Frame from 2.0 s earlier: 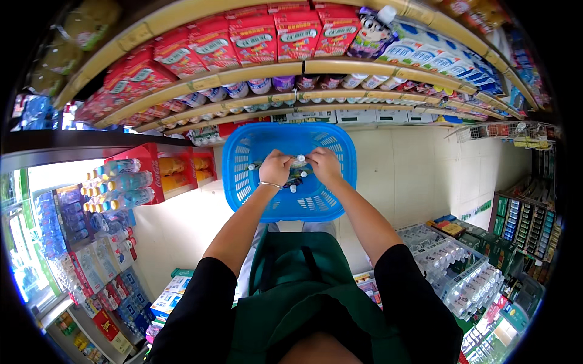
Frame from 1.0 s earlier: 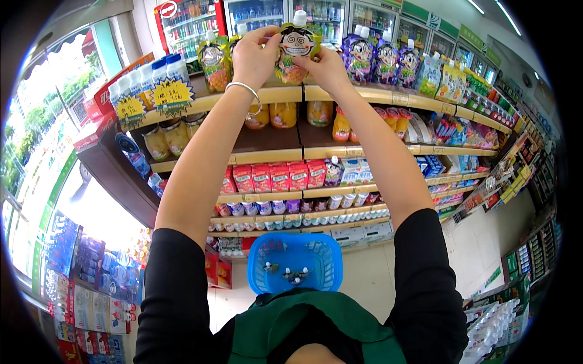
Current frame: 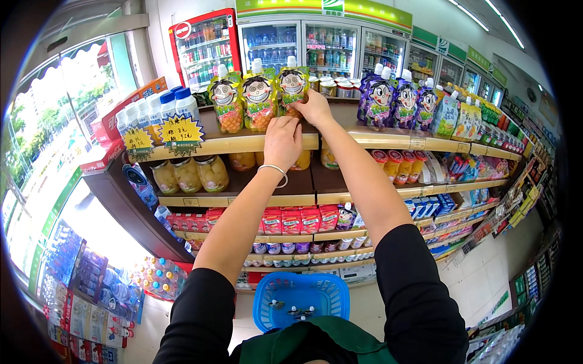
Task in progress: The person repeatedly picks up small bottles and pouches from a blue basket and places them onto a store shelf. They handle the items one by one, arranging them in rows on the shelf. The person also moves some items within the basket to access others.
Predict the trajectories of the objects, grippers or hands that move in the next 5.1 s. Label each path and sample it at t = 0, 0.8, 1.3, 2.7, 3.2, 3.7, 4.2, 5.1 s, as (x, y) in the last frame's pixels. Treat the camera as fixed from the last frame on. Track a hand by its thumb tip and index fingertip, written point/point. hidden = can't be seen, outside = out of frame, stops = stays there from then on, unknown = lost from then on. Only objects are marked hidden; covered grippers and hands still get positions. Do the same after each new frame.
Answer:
yellow pineapple drink pouch: (309, 312) (309, 312) (309, 312) (310, 302) (311, 253) (302, 122) (293, 96) (292, 97)
left hand: (298, 127)/(297, 120) (301, 164)/(298, 143) (296, 263)/(292, 249) (305, 307)/(306, 299) (301, 250)/(298, 250) (291, 128)/(283, 117) (285, 119)/(280, 103) (287, 130)/(287, 123)
right hand: (288, 106)/(303, 99) (305, 156)/(305, 140) (300, 257)/(300, 244) (314, 301)/(314, 298) (318, 259)/(319, 249) (315, 130)/(316, 123) (301, 98)/(303, 96) (303, 109)/(306, 98)

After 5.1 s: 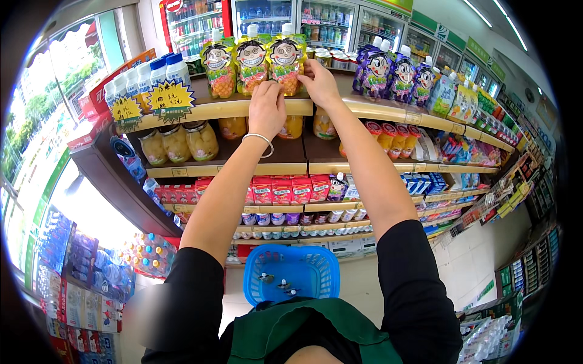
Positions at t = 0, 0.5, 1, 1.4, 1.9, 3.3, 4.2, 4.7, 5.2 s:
yellow pineapple drink pouch: (267, 278) (267, 278) (267, 278) (267, 278) (266, 280) (336, 57) (320, 60) (322, 67) (322, 67)
left hand: (281, 95)/(282, 88) (277, 119)/(274, 105) (279, 230)/(279, 220) (268, 280)/(261, 272) (270, 286)/(259, 280) (322, 89)/(312, 75) (319, 107)/(319, 90) (317, 105)/(318, 87) (297, 218)/(295, 202)
right hand: (298, 76)/(302, 65) (314, 94)/(330, 77) (281, 227)/(281, 216) (270, 274)/(270, 268) (272, 276)/(270, 276) (337, 70)/(345, 69) (327, 70)/(339, 62) (325, 104)/(325, 87) (300, 208)/(297, 198)

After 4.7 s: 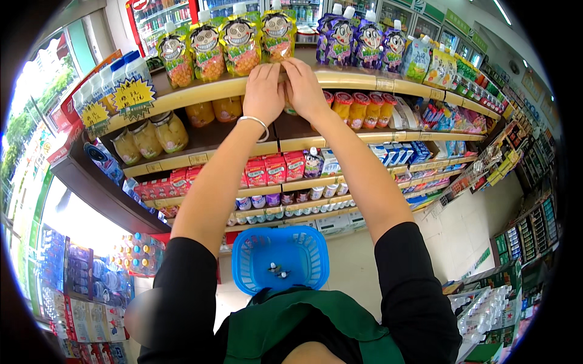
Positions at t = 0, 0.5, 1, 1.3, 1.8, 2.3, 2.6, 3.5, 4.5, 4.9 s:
yellow pineapple drink pouch: (275, 269) (275, 269) (275, 269) (276, 272) (276, 264) (280, 213) (286, 159) (279, 42) stops
left hand: (280, 82)/(279, 64) (274, 200)/(270, 183) (269, 269)/(265, 261) (273, 278)/(268, 271) (273, 268)/(271, 261) (274, 214)/(272, 215) (277, 162)/(273, 163) (266, 66)/(263, 53) (267, 84)/(267, 70) (282, 214)/(281, 205)
right hand: (288, 80)/(286, 63) (276, 189)/(272, 179) (279, 262)/(276, 257) (281, 274)/(279, 268) (279, 261)/(278, 260) (288, 208)/(289, 197) (291, 175)/(297, 157) (283, 50)/(291, 43) (292, 79)/(304, 57) (290, 206)/(289, 196)

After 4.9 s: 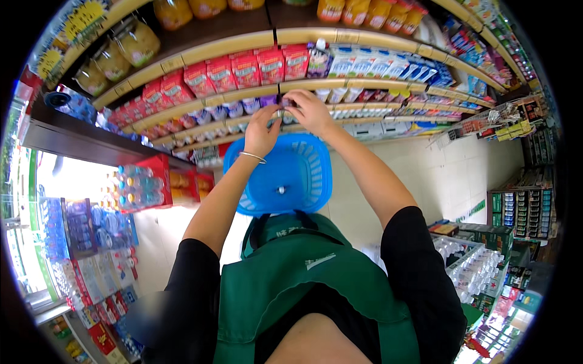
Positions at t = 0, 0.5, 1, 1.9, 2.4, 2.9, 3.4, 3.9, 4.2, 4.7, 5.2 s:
purple grape drink pouch: (281, 189) (281, 189) (283, 194) (307, 72) outside outside stops
left hand: (279, 121)/(278, 109) (275, 192)/(274, 182) (280, 195)/(281, 191) (299, 73)/(288, 68) unknown
right hand: (288, 110)/(287, 98) (292, 186)/(291, 180) (288, 192)/(284, 189) (318, 62)/(319, 46) unknown

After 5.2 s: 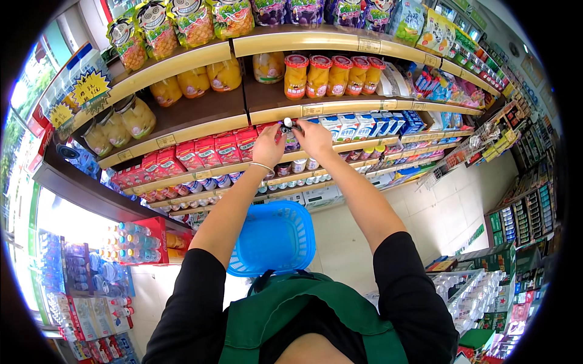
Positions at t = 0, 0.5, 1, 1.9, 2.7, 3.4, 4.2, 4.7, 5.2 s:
purple grape drink pouch: (290, 136) (292, 137) (299, 113) outside outside stops
left hand: (284, 136)/(279, 126) (286, 136)/(279, 125) (298, 109)/(289, 103) (260, 24)/(247, 11) (265, 33)/(250, 17) (220, 50)/(209, 33) (217, 54)/(219, 34) stops
right hand: (293, 131)/(297, 127) (300, 131)/(299, 130) (310, 93)/(311, 90) (274, 0)/outside (272, 7)/(286, 7) (280, 29)/(297, 20) (297, 32)/(306, 19) stops

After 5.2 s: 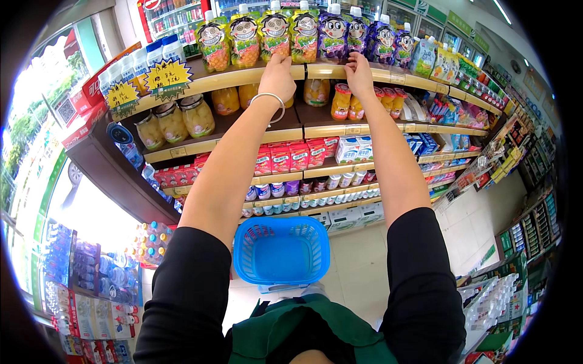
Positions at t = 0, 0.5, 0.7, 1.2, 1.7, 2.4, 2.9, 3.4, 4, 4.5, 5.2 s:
white bottle with blue cap: (173, 51) (173, 51) (173, 51) (173, 51) (175, 54) (162, 75) (210, 144) (223, 114) (219, 117) stops
left hand: (287, 73)/(288, 58) (290, 74)/(291, 59) (290, 74)/(291, 59) (256, 68)/(258, 55) (164, 52)/(162, 46) (159, 77)/(158, 61) (212, 150)/(208, 131) (222, 115)/(217, 103) (215, 128)/(209, 115) (168, 85)/(166, 73) (155, 55)/(155, 44)
right hand: (345, 67)/(349, 55) (349, 67)/(352, 57) (350, 66)/(353, 56) (261, 66)/(261, 61) (178, 39)/(191, 32) (165, 69)/(166, 50) (211, 146)/(216, 127) (222, 112)/(229, 98) (232, 111)/(241, 103) (171, 71)/(173, 61) (158, 59)/(175, 46)

